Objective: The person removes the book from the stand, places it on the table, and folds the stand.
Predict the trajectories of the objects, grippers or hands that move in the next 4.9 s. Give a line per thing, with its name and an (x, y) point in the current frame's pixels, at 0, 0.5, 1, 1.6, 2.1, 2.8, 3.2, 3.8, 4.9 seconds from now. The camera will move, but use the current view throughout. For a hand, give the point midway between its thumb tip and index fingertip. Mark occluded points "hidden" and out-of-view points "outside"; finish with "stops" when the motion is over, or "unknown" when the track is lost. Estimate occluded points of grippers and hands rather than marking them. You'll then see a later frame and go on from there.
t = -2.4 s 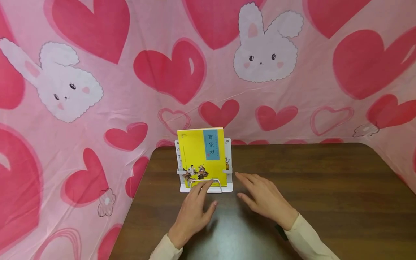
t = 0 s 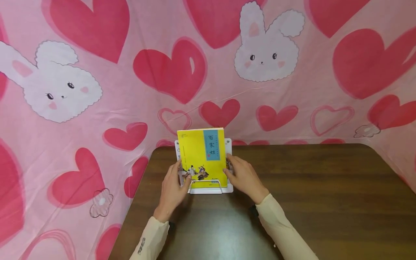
yellow book: (203, 158) (202, 158) (203, 158) (203, 158) (203, 152) (204, 146) (205, 146) (212, 144) (236, 151)
left hand: (185, 169) (185, 167) (183, 164) (182, 164) (182, 157) (181, 151) (182, 151) (188, 152) (213, 160)
right hand: (225, 164) (223, 163) (224, 163) (225, 162) (226, 156) (228, 151) (230, 150) (238, 147) (261, 152)

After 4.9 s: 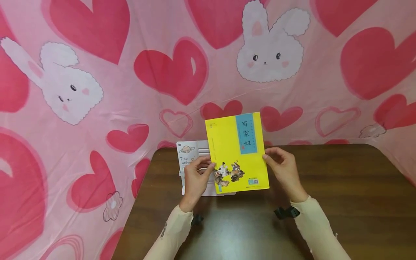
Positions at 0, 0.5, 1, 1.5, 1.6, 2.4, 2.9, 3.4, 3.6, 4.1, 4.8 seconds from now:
yellow book: (238, 153) (250, 159) (264, 164) (274, 166) (275, 167) (282, 172) (286, 178) (286, 182) (287, 184) (287, 187) (286, 188)
left hand: (214, 162) (227, 166) (240, 168) (250, 170) (251, 171) (258, 177) (263, 183) (265, 189) (266, 191) (265, 193) (269, 192)
right hand: (264, 154) (278, 160) (293, 165) (303, 169) (303, 169) (309, 175) (313, 180) (312, 184) (313, 186) (313, 190) (311, 190)

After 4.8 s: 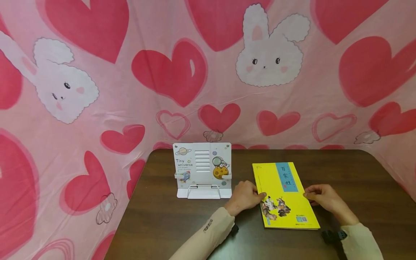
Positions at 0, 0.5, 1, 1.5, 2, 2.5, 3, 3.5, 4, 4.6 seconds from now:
left hand: (265, 197) (264, 190) (262, 182) (245, 178) (227, 176) (204, 166) (187, 164) (176, 160) (176, 163) (179, 165)
right hand: (307, 196) (308, 191) (294, 184) (279, 181) (267, 177) (254, 178) (250, 174) (245, 171) (237, 170) (233, 170)

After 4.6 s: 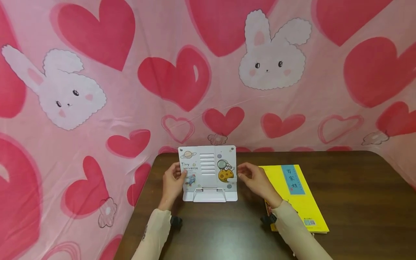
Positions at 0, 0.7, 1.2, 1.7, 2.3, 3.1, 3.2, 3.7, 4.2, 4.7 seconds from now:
white folding book stand: (208, 173) (208, 174) (209, 174) (210, 174) (212, 175) (214, 177) stops
left hand: (184, 168) (184, 169) (185, 171) (189, 174) (194, 179) (203, 188) (205, 188) (211, 190) (217, 197) (219, 197)
right hand: (238, 173) (237, 173) (235, 173) (236, 170) (234, 172) (224, 178) (224, 179) (221, 182) stops

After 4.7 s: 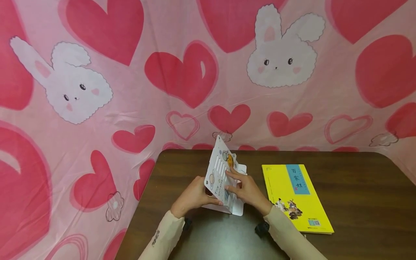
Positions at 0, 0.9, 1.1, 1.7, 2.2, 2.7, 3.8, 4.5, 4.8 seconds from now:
white folding book stand: (222, 176) (223, 175) (223, 175) (223, 174) (224, 175) (231, 175) (232, 175) (227, 175) (223, 175)
left hand: (224, 195) (226, 192) (218, 189) (213, 191) (212, 192) (213, 193) (214, 195) (214, 194) (212, 190)
right hand: (225, 181) (226, 185) (225, 190) (222, 193) (224, 193) (239, 190) (241, 191) (230, 189) (226, 191)

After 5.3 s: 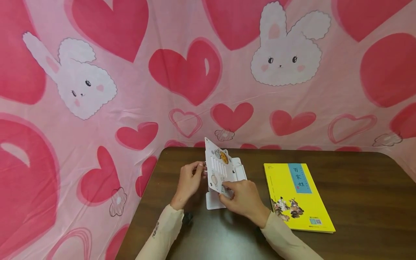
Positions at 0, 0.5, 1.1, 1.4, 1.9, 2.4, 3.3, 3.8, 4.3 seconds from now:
left hand: (205, 166) (201, 167) (196, 172) (194, 176) (194, 182) stops
right hand: (220, 192) (216, 196) (215, 195) (218, 196) (221, 199) (222, 199) (223, 199) (218, 178) (222, 159)

